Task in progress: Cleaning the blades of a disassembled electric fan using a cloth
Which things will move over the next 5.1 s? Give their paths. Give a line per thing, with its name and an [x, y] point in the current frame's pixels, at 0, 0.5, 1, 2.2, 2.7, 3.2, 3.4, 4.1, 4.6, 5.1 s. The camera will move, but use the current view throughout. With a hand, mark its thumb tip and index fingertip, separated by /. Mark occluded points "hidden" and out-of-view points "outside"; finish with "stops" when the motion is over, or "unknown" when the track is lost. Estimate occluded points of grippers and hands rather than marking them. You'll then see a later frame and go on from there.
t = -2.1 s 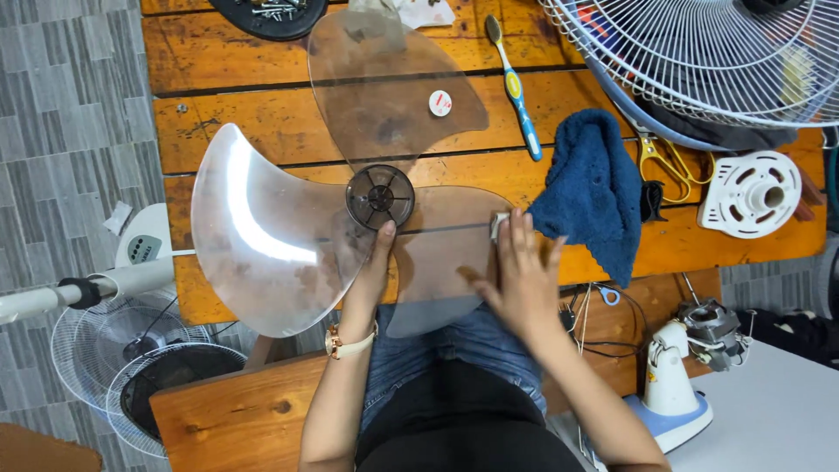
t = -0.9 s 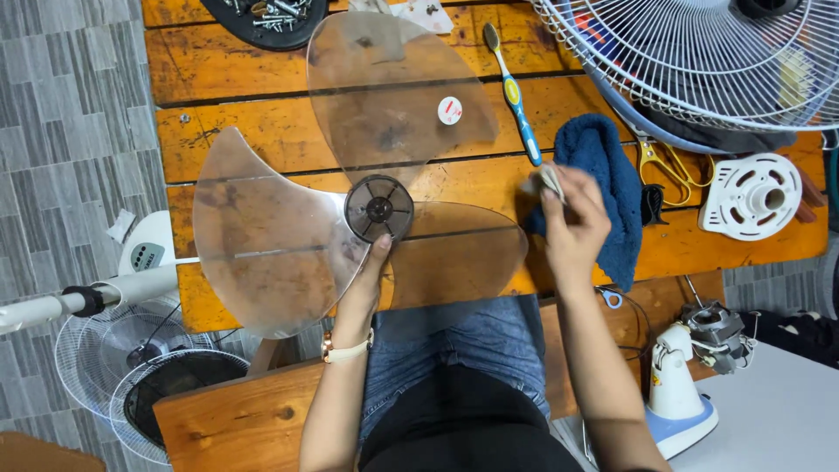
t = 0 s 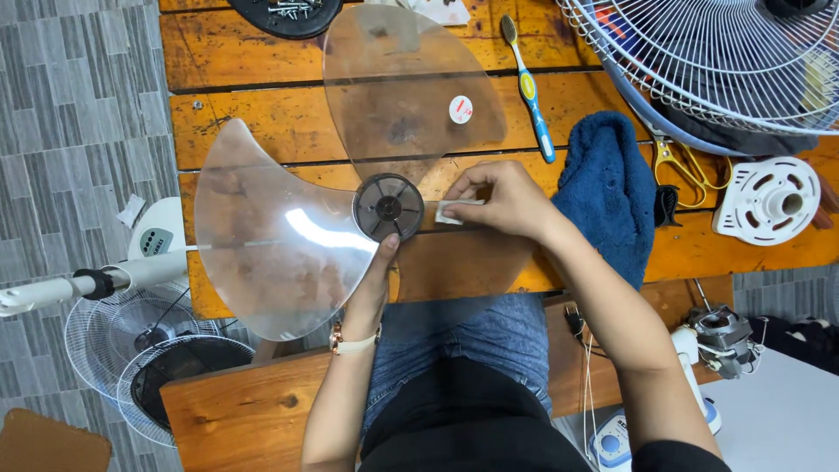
translucent three-blade fan propeller: [388, 208] [360, 210] [330, 212] [352, 210] [351, 204] [356, 204] [355, 204] [225, 259] [308, 230] [327, 223]
small crumpled dirty wipe: [452, 211] [498, 214] [497, 244] [528, 187] [424, 285] [405, 262] [425, 309] [515, 135] stops
blue cleaning cloth: [608, 187] [608, 187] [608, 187] [608, 187] [608, 187] [608, 187] [608, 187] [608, 187] [608, 198] [677, 262]
left hand: [406, 228]/[377, 210] [362, 236]/[348, 212] [335, 240]/[324, 225] [401, 227]/[310, 210] [395, 219]/[313, 198] [391, 221]/[348, 199] [392, 217]/[328, 195] [263, 300]/[256, 219] [344, 243]/[325, 191] [366, 238]/[351, 198]
right hand: [446, 218]/[446, 203] [492, 216]/[495, 199] [490, 240]/[499, 232] [527, 182]/[533, 177] [431, 281]/[426, 275] [409, 265]/[406, 262] [431, 312]/[434, 312] [611, 221]/[647, 196] [641, 230]/[652, 228] [669, 263]/[665, 222]

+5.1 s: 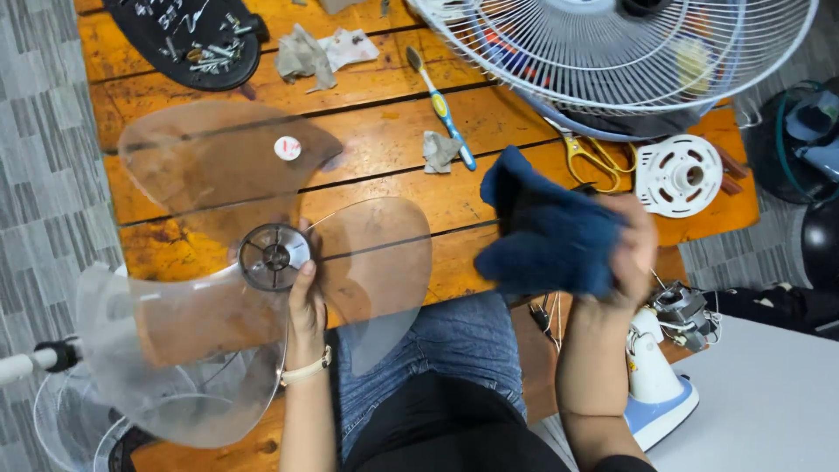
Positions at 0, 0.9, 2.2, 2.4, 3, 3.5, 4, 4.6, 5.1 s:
translucent three-blade fan propeller: [274, 257] [289, 248] [307, 247] [309, 245] [310, 243] [300, 247] [300, 247] [232, 244] [37, 265]
blue cleaning cloth: [551, 236] [443, 233] [432, 235] [419, 248] [417, 248] [410, 253] [403, 265] [418, 309] [464, 297]
left hand: [314, 266]/[298, 230] [324, 250]/[254, 238] [340, 250]/[331, 234] [327, 251]/[329, 237] [350, 260]/[310, 233] [339, 256]/[261, 235] [334, 256]/[262, 238] [279, 251]/[202, 247] [110, 262]/[94, 215]
right hand: [568, 242]/[562, 207] [392, 242]/[376, 215] [386, 237]/[358, 218] [361, 266]/[332, 256] [359, 271]/[337, 266] [353, 288]/[336, 285] [348, 320]/[337, 323] [400, 385]/[386, 389] [510, 272]/[489, 263]

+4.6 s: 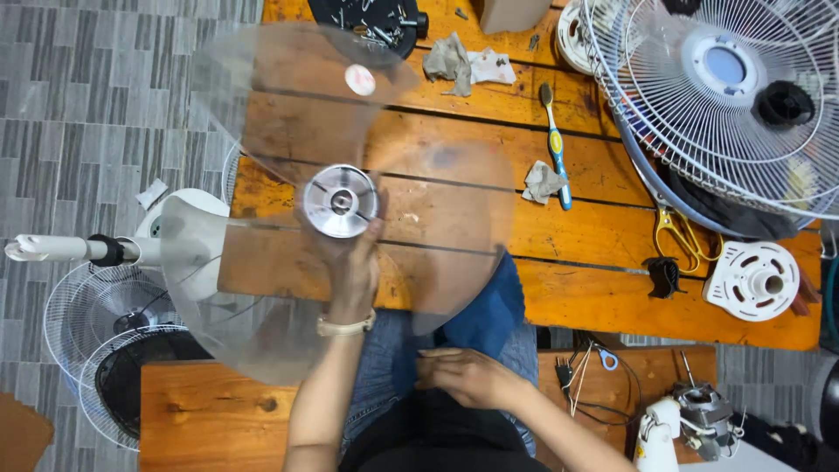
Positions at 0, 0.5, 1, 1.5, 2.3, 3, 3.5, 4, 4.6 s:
translucent three-blade fan propeller: [341, 202] [251, 161] [364, 201] [383, 204] [388, 205] [411, 221] [406, 248] [397, 268] [314, 269]
blue cleaning cloth: [482, 317] [518, 320] [588, 295] [526, 260] [509, 246] [522, 241] [530, 253] [493, 295] [581, 264]
left hand: [380, 222]/[313, 195] [312, 179]/[300, 137] [377, 228]/[389, 226] [417, 220]/[351, 186] [420, 219]/[361, 184] [372, 223]/[374, 179] [363, 213]/[398, 202] [355, 221]/[399, 218] [245, 266]/[269, 229]
right hand: [438, 383]/[421, 383] [566, 315]/[544, 300] [641, 280]/[651, 273] [446, 284]/[473, 225] [414, 263]/[432, 199] [494, 194]/[481, 178] [471, 237]/[455, 215] [480, 243]/[495, 257] [642, 224]/[617, 243]

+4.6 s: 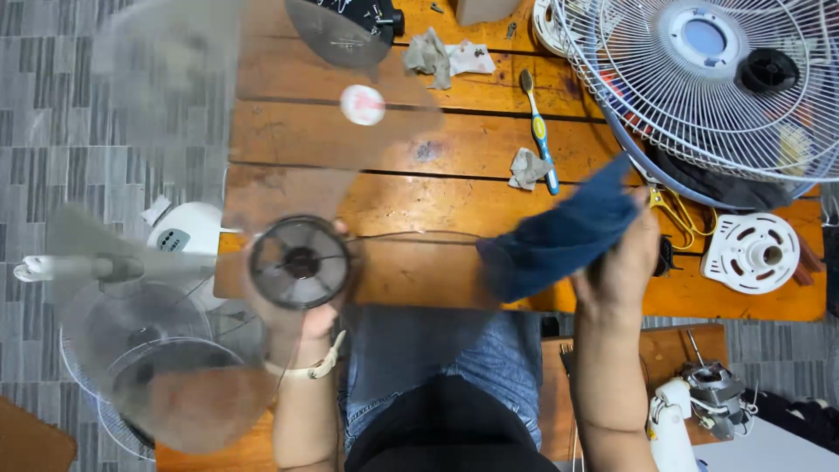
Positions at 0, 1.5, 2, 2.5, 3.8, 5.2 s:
translucent three-blade fan propeller: [299, 262] [317, 234] [336, 234] [387, 268] [400, 274] [334, 164]
blue cleaning cloth: [561, 239] [475, 295] [452, 322] [524, 277] [442, 237] [521, 255]
left hand: [230, 262]/[251, 224] [285, 222]/[298, 193] [297, 237]/[318, 191] [344, 321]/[363, 207] [405, 296]/[376, 238] [328, 165]/[352, 140]
right hand: [618, 193]/[595, 214] [488, 284]/[490, 277] [478, 308]/[485, 286] [561, 235]/[559, 248] [448, 238]/[452, 243] [578, 220]/[537, 218]

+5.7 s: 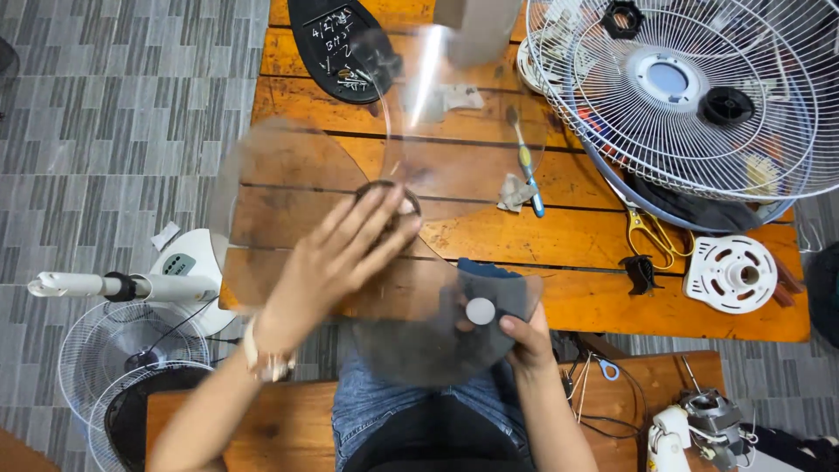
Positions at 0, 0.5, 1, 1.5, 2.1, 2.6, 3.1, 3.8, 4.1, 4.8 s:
translucent three-blade fan propeller: [388, 216] [392, 264] [382, 273] [397, 273] [398, 270] [398, 269] [402, 274] [396, 269] [397, 265] [395, 261]
blue cleaning cloth: [492, 288] [487, 307] [553, 331] [510, 227] [490, 234] [451, 180] [490, 162] [485, 238] [502, 242] [532, 234]
left hand: [379, 234]/[415, 226] [364, 328]/[358, 287] [385, 285]/[379, 243] [398, 275]/[394, 243] [404, 274]/[398, 240] [396, 254]/[407, 244] [406, 295]/[405, 243] [403, 284]/[399, 237] [402, 281]/[399, 235] [396, 241]/[408, 242]
right hand: [494, 323]/[504, 292] [515, 340]/[515, 323] [576, 313]/[573, 294] [466, 202]/[461, 182] [427, 220]/[416, 205] [450, 155]/[440, 143] [508, 159]/[500, 141] [418, 251]/[409, 240] [438, 276]/[431, 253] [462, 273]/[452, 229]

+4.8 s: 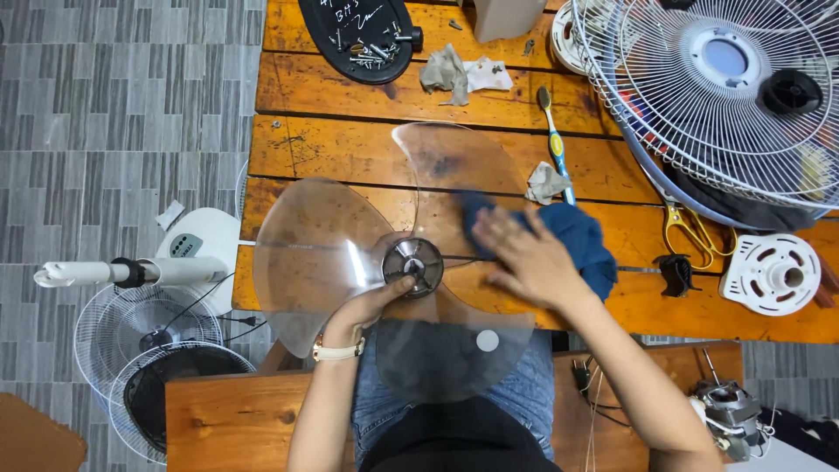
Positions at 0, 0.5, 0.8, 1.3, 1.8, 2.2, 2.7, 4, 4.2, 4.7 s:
translucent three-blade fan propeller: [413, 266] [414, 266] [414, 270] [419, 276] [423, 283] [417, 279] [404, 269] [336, 352] [298, 324] [331, 263]
blue cleaning cloth: [561, 239] [544, 236] [555, 229] [538, 229] [570, 229] [575, 258] [566, 247] [573, 249] stops
left hand: [415, 249]/[426, 243] [418, 261]/[427, 259] [423, 271]/[415, 241] [426, 291]/[420, 238] [428, 306]/[424, 248] [422, 293]/[415, 241] [409, 282]/[403, 243] [326, 400]/[333, 375] [322, 371]/[271, 268] [350, 282]/[387, 270]
right hand: [484, 278]/[473, 230] [455, 264]/[437, 216] [476, 254]/[469, 198] [447, 256]/[428, 202] [478, 245]/[500, 174] [505, 313]/[499, 253] [494, 279]/[479, 243] [495, 269]/[491, 235] [491, 269]/[488, 237] [504, 262]/[503, 241]

